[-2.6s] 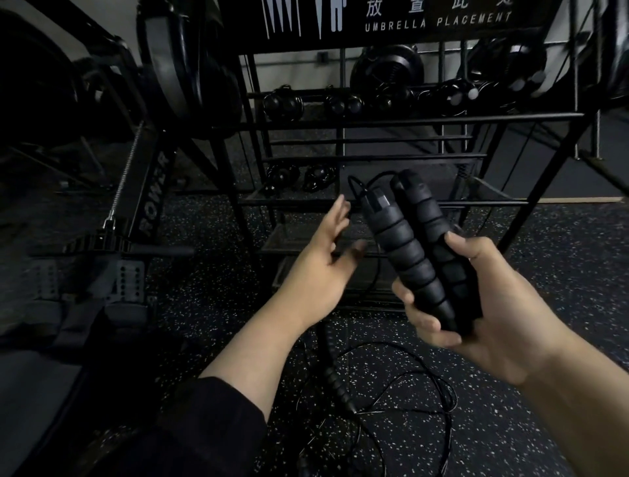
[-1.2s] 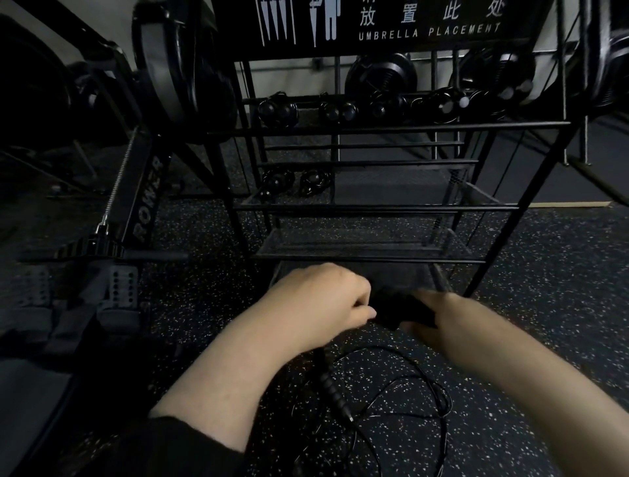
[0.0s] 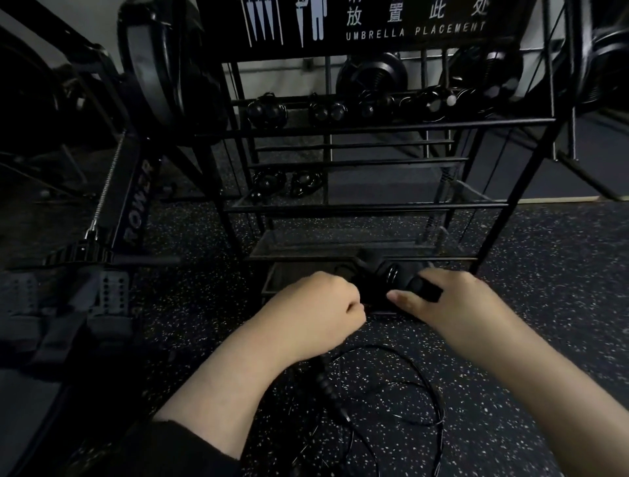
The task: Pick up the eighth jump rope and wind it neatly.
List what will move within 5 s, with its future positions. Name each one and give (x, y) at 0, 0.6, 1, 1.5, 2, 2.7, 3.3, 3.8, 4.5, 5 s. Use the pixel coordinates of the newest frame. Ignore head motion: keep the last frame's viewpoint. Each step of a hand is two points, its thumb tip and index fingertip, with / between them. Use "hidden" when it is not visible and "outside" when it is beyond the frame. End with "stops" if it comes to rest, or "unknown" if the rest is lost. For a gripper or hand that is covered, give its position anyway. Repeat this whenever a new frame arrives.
black jump rope with foam handles: (391, 282) (350, 355) (373, 260) (377, 288) (354, 367) (375, 260) (407, 232) (407, 233) (423, 221) (369, 269)
left hand: (362, 303)/(347, 325) (381, 274)/(365, 305) (364, 266)/(380, 291) (357, 324)/(349, 331) (356, 305)/(359, 303) (374, 286)/(388, 297) (359, 267)/(372, 297) (356, 283)/(365, 297) (354, 260)/(375, 293) (407, 349)/(387, 333)
right hand: (386, 292)/(420, 309) (381, 364)/(375, 376) (406, 264)/(400, 270) (391, 296)/(394, 291) (386, 354)/(374, 344) (415, 262)/(382, 243) (445, 238)/(405, 232) (448, 234)/(409, 231) (467, 228)/(430, 222) (406, 269)/(361, 278)

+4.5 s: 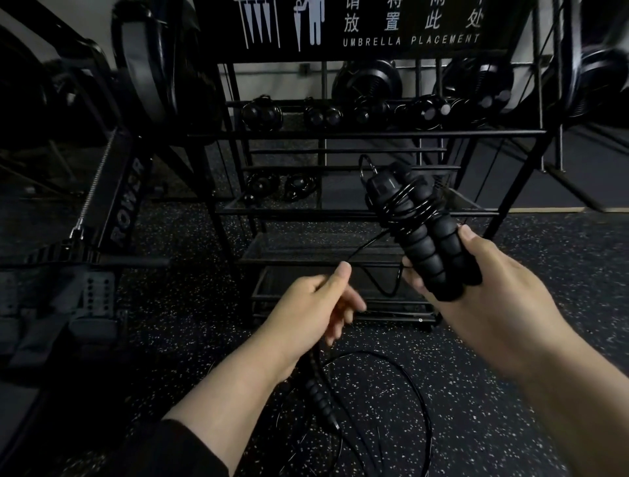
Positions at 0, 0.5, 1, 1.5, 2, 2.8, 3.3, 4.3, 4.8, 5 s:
black jump rope with foam handles: (417, 228) (362, 276) (366, 287) (374, 288) (388, 254) (368, 310) (325, 357) (384, 277) (312, 369) (333, 321)
left hand: (347, 266)/(367, 300) (399, 358)/(379, 341) (386, 379)/(390, 364) (351, 316)/(345, 341) (364, 305)/(367, 319) (359, 317)/(331, 334) (341, 327)/(334, 312) (374, 314)/(360, 332) (346, 313)/(330, 308) (328, 293)/(325, 299)
right hand: (460, 236)/(424, 229) (400, 277)/(353, 285) (393, 277)/(347, 296) (406, 272)/(374, 290) (420, 249)/(401, 233) (355, 335)/(347, 274) (354, 360)/(328, 332) (389, 291)/(404, 271) (349, 371)/(337, 335) (389, 346)/(377, 311)

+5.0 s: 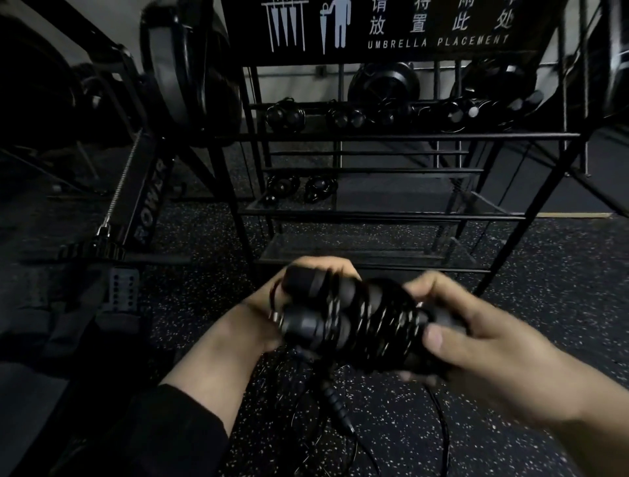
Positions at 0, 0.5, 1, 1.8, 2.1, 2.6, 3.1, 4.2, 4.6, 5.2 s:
black jump rope with foam handles: (366, 323) (429, 243) (377, 267) (414, 261) (423, 258) (416, 262) (415, 271) (411, 279) (414, 287) (414, 283)
left hand: (356, 295)/(354, 301) (378, 292)/(398, 292) (384, 250)/(387, 269) (405, 263)/(400, 296) (413, 271)/(388, 220) (437, 311)/(428, 247) (402, 254)/(399, 243) (385, 273)/(395, 252) (395, 286)/(404, 264) (383, 282)/(398, 267)
right hand: (431, 350)/(414, 314) (454, 270)/(457, 240) (379, 317)/(389, 281) (401, 300)/(419, 228) (401, 295)/(429, 224) (405, 307)/(426, 227) (394, 307)/(415, 231) (404, 294)/(405, 246) (407, 296)/(400, 271) (397, 296)/(406, 261)

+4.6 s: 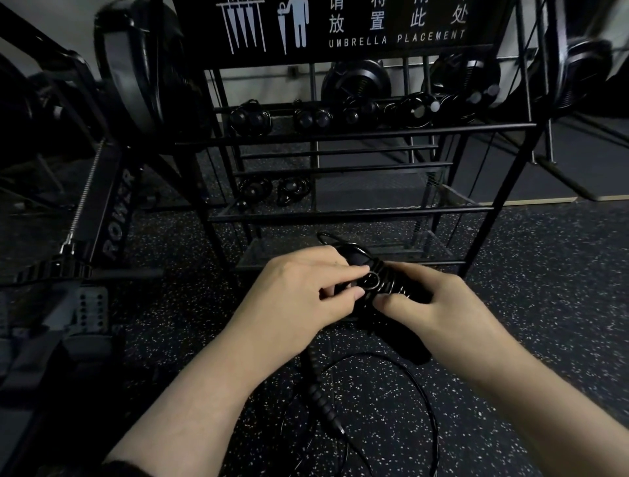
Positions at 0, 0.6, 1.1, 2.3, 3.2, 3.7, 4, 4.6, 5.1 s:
black jump rope with foam handles: (381, 287) (381, 283) (387, 278) (383, 283) (352, 275) (328, 278) (330, 273) stops
left hand: (361, 288)/(371, 264) (351, 284)/(364, 267) (382, 300)/(382, 255) (359, 277)/(369, 273) (335, 248)/(358, 259) (304, 248)/(327, 255) (313, 235)/(317, 239) (327, 238)/(315, 235) (347, 257)/(330, 248)
right hand: (375, 296)/(367, 271) (364, 297)/(373, 261) (377, 289)/(383, 252) (362, 300)/(377, 253) (359, 276)/(357, 246) (331, 283)/(334, 265) (332, 277)/(340, 256) (332, 271)/(345, 270) (347, 280)/(343, 285)

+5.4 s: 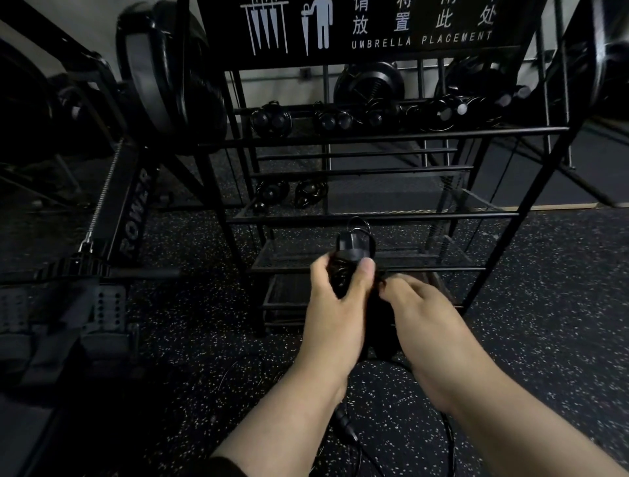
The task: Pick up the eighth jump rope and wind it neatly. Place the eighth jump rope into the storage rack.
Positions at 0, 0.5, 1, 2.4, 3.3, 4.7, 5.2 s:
black jump rope with foam handles: (364, 283) (357, 281) (356, 283) (352, 183) (356, 186) stops
black jump rope with foam handles: (368, 418) (368, 418) (368, 418) (368, 418) (368, 418) (347, 422) (351, 392)
left hand: (373, 256)/(355, 245) (340, 236)/(350, 249) (342, 250)/(356, 260) (276, 205)/(286, 207) (286, 204)/(295, 206) (308, 326)/(310, 335) (312, 324)/(314, 331)
right hand: (381, 285)/(365, 305) (364, 294)/(373, 282) (363, 279)/(360, 269) (350, 173)/(358, 181) (352, 155)/(366, 179) (343, 443)/(341, 435) (342, 402)/(345, 392)

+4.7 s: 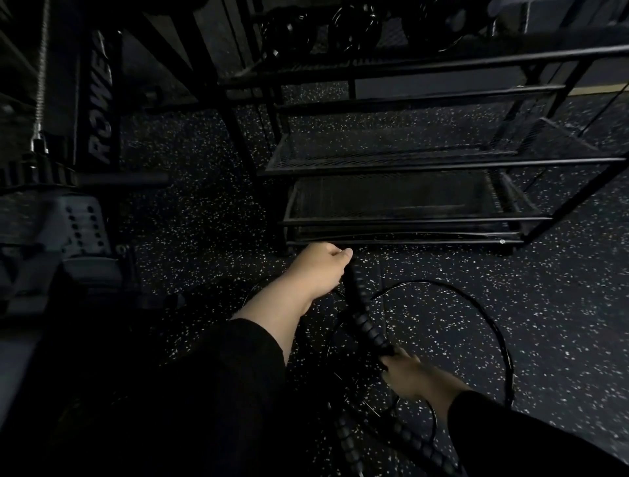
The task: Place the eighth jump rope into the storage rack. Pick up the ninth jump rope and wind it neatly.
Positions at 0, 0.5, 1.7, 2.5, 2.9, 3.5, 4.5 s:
black jump rope with foam handles: (375, 336) (381, 310) (454, 195) (489, 205) (590, 125) (449, 245) (491, 189)
left hand: (350, 246)/(353, 259) (356, 244)/(357, 253) (438, 259)/(475, 284) (542, 200)/outside (456, 270)/(447, 296) (431, 100)/(462, 147) (489, 220)/(489, 251)
right hand: (385, 371)/(381, 361) (386, 332)/(391, 321) unknown

